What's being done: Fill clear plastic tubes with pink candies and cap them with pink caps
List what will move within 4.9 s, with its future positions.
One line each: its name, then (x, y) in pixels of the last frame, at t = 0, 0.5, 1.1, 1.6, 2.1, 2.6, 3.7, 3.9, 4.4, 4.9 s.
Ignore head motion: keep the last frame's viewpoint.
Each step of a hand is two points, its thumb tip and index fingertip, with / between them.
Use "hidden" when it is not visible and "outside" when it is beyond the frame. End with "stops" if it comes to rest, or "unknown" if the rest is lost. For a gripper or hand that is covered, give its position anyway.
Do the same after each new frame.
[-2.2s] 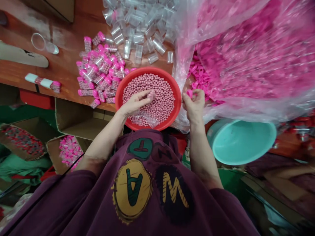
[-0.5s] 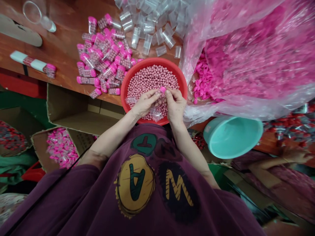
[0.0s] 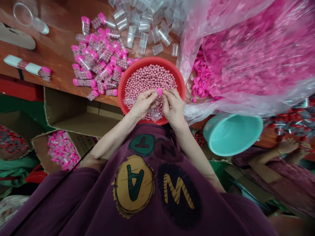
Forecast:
clear plastic tube: (157, 98) (155, 103) (157, 104) (157, 105) (114, 102) hidden hidden hidden hidden hidden
pink cap: (159, 92) (159, 100) (160, 98) (158, 99) (117, 98) hidden hidden hidden hidden hidden
clear plastic tube: (129, 102) (129, 102) (129, 102) (129, 102) (129, 102) (131, 95) (149, 83) (153, 90) (156, 93) (152, 98)
pink cap: hidden hidden hidden hidden hidden hidden hidden (193, 93) (181, 89) (155, 90)
left hand: (161, 91)/(160, 94) (162, 98)/(159, 98) (161, 98)/(160, 96) (161, 99)/(159, 95) (118, 98)/(115, 96) (126, 97)/(124, 93) (148, 90)/(151, 89) (154, 95)/(156, 91) (155, 94)/(159, 89) (156, 94)/(155, 97)
right hand: (163, 95)/(155, 90) (161, 103)/(158, 98) (153, 108)/(157, 93) (152, 109)/(156, 95) (137, 106)/(137, 97) (134, 97)/(132, 94) (199, 91)/(196, 91) (192, 93)/(191, 92) (185, 85)/(180, 82) (157, 90)/(155, 90)

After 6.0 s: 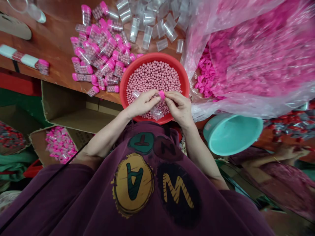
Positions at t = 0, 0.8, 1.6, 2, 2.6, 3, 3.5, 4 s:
clear plastic tube: (158, 100) (159, 100) (157, 98) (161, 99) (136, 101) hidden hidden hidden
pink cap: (162, 95) (163, 97) (161, 93) (164, 92) (139, 95) hidden hidden hidden
clear plastic tube: (136, 94) (136, 94) (136, 94) (136, 94) (140, 93) (143, 92) (156, 91) (149, 79)
left hand: (164, 97)/(161, 100) (163, 99)/(160, 103) (164, 95)/(162, 96) (166, 94)/(163, 99) (139, 95)/(139, 95) (122, 97)/(121, 88) (156, 98)/(160, 90) (148, 84)/(149, 84)
right hand: (165, 99)/(160, 95) (164, 101)/(157, 93) (170, 96)/(173, 86) (155, 104)/(162, 87) (141, 106)/(144, 92) (140, 95)/(138, 88) (154, 94)/(157, 87) (202, 85)/(201, 82)

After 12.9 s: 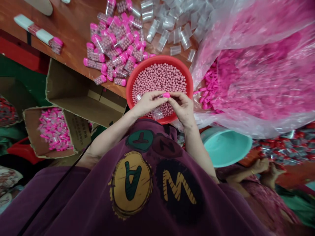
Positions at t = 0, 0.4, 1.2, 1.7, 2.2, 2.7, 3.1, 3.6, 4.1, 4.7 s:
clear plastic tube: (163, 100) (162, 102) (160, 103) (158, 102) (161, 100) (162, 102) (163, 102) (155, 105) hidden hidden
pink cap: (166, 95) (165, 97) (163, 98) (162, 97) (166, 97) (166, 98) (166, 96) (157, 100) hidden hidden
clear plastic tube: (139, 98) (139, 98) (139, 98) (139, 98) (139, 98) (139, 98) (139, 98) (139, 98) (139, 98) (154, 87)
left hand: (169, 99)/(170, 96) (168, 98)/(168, 98) (166, 100)/(165, 100) (163, 96)/(163, 98) (167, 100)/(165, 98) (169, 99)/(166, 99) (168, 98)/(165, 97) (162, 99)/(159, 101) (119, 97)/(116, 89) (148, 91)/(152, 94)
right hand: (168, 98)/(167, 95) (167, 99)/(166, 96) (163, 101)/(162, 96) (168, 98)/(169, 92) (166, 99)/(166, 92) (168, 99)/(166, 95) (157, 107)/(166, 90) (148, 109)/(154, 94) (141, 102)/(140, 95) (201, 101)/(199, 96)

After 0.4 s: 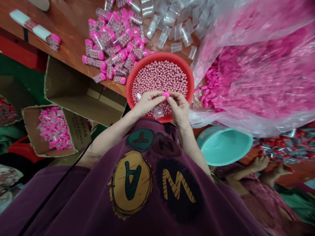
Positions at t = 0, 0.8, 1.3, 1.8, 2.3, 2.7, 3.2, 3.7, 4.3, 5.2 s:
clear plastic tube: (162, 100) (161, 101) (159, 100) (162, 98) (163, 100) (163, 100) (155, 104) hidden hidden hidden
pink cap: (166, 94) (164, 96) (163, 95) (167, 95) (167, 96) (167, 94) (157, 98) hidden hidden hidden
clear plastic tube: (139, 96) (139, 96) (139, 96) (139, 96) (139, 96) (139, 96) (139, 96) (139, 96) (154, 84) (166, 90)
pink cap: hidden hidden hidden hidden hidden hidden hidden hidden (202, 90) (183, 85)
left hand: (169, 96)/(168, 96) (166, 97)/(165, 98) (164, 94)/(163, 96) (167, 98)/(165, 96) (170, 97)/(167, 97) (168, 96)/(166, 95) (163, 97)/(159, 99) (119, 95)/(116, 87) (148, 89)/(152, 92) (166, 94)/(166, 93)
right hand: (168, 97)/(167, 93) (163, 99)/(163, 94) (169, 96)/(170, 90) (167, 97)/(167, 90) (169, 97)/(166, 93) (157, 105)/(166, 88) (148, 108)/(154, 92) (141, 100)/(140, 93) (202, 99)/(200, 94) (188, 82)/(182, 83)

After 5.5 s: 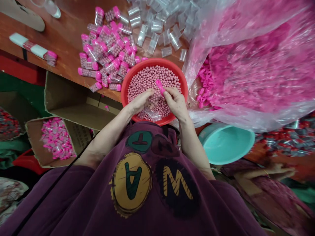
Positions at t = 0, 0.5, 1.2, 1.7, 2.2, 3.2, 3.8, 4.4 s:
clear plastic tube: (154, 97) (156, 98) (160, 101) (156, 102) (159, 102) (157, 103) (145, 79) hidden
pink cap: (161, 89) (159, 92) (163, 95) (160, 97) (162, 97) (160, 98) (147, 73) hidden
left hand: (155, 91)/(157, 96) (158, 93)/(158, 96) (167, 93)/(165, 97) (162, 95)/(160, 99) (161, 97)/(160, 101) (157, 96)/(159, 99) (146, 74)/(149, 70) (129, 70)/(128, 60)
right hand: (164, 92)/(159, 91) (161, 95)/(159, 91) (168, 100)/(161, 94) (164, 94)/(161, 90) (150, 107)/(158, 89) (149, 107)/(157, 93) (148, 100)/(155, 82) (153, 104)/(152, 99)

